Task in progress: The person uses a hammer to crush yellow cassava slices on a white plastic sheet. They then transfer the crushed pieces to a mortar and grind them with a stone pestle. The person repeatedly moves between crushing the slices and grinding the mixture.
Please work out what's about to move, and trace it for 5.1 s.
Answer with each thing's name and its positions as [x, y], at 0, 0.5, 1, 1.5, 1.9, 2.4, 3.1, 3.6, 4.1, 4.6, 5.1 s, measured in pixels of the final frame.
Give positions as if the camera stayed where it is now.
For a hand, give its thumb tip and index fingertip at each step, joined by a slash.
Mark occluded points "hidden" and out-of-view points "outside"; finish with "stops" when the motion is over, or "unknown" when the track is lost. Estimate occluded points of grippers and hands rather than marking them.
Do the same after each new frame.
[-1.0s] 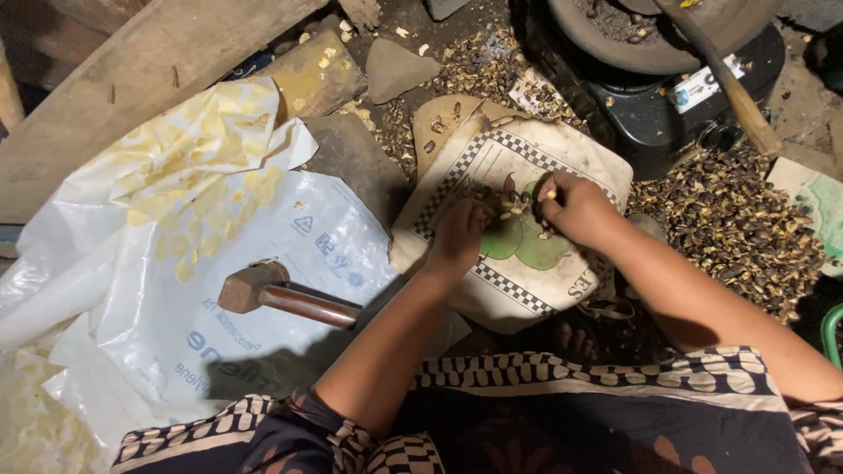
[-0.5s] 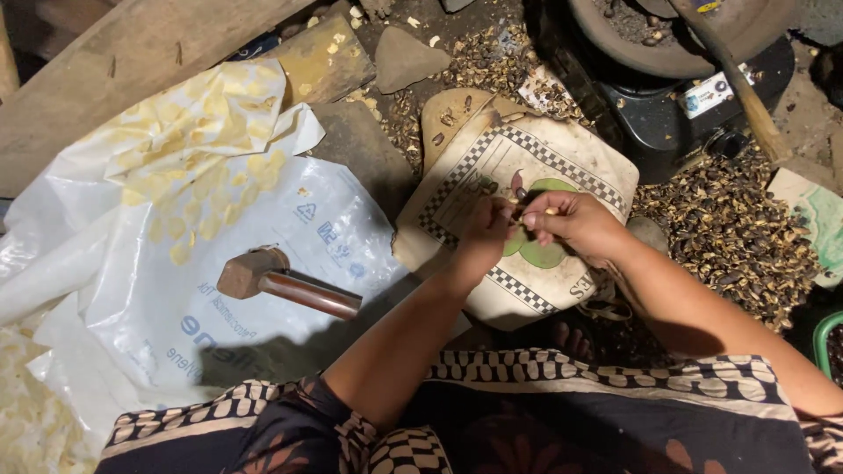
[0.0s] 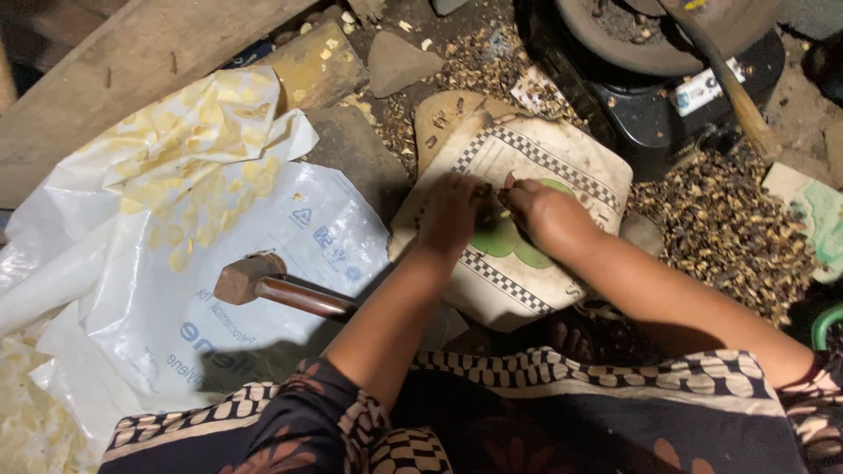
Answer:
hammer with wooden handle: [269, 286] [269, 286] [269, 286] [269, 286] [269, 286] [258, 281] [316, 141] [282, 152] [277, 195] [267, 205] [242, 189]
handful of pale yellow kernels: [503, 211] [503, 211] [504, 213] [464, 230] [433, 185] hidden hidden hidden hidden hidden hidden
left hand: [478, 195]/[479, 188] [480, 190]/[489, 182] [493, 207]/[502, 204] [459, 199]/[474, 203] [444, 145]/[465, 139] [154, 247]/[163, 248] [282, 215]/[276, 210] [269, 221]/[253, 203] [240, 250]/[235, 244] [246, 248]/[240, 246] [227, 257]/[211, 254]
right hand: [514, 218]/[511, 205] [550, 221]/[547, 212] [520, 221]/[510, 207] [509, 232]/[504, 213] [559, 145]/[558, 135] [245, 312]/[266, 278] [290, 190]/[304, 188] [264, 197]/[273, 174] [261, 227]/[282, 206] [250, 245]/[267, 234] [228, 232]/[252, 208]

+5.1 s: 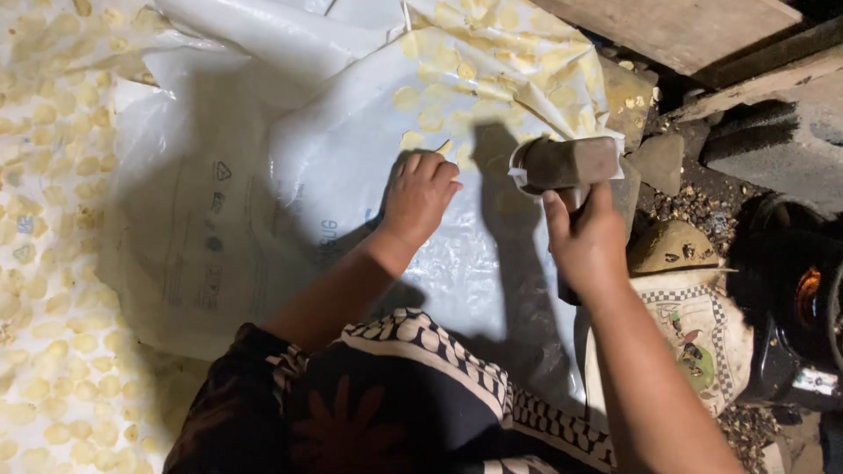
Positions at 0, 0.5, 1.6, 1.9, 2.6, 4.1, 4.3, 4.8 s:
hammer with wooden handle: [569, 171] [518, 201] [603, 158] [475, 178] [542, 123] [414, 162] [457, 107] [384, 134]
handful of pale yellow kernels: hidden [451, 185] [426, 199] [419, 202] hidden hidden hidden hidden
left hand: [457, 187]/[454, 174] [452, 185]/[448, 184] [445, 181]/[438, 154] [423, 213]/[419, 193] [422, 182]/[412, 175] [359, 206]/[360, 194] [366, 169]/[377, 152] [322, 183]/[324, 162]
right hand: [540, 198]/[570, 198] [507, 217]/[535, 218] [538, 178]/[544, 205] [466, 211]/[497, 200] [498, 162]/[497, 203] [413, 193]/[434, 179] [431, 146]/[454, 158] [387, 166]/[412, 150]

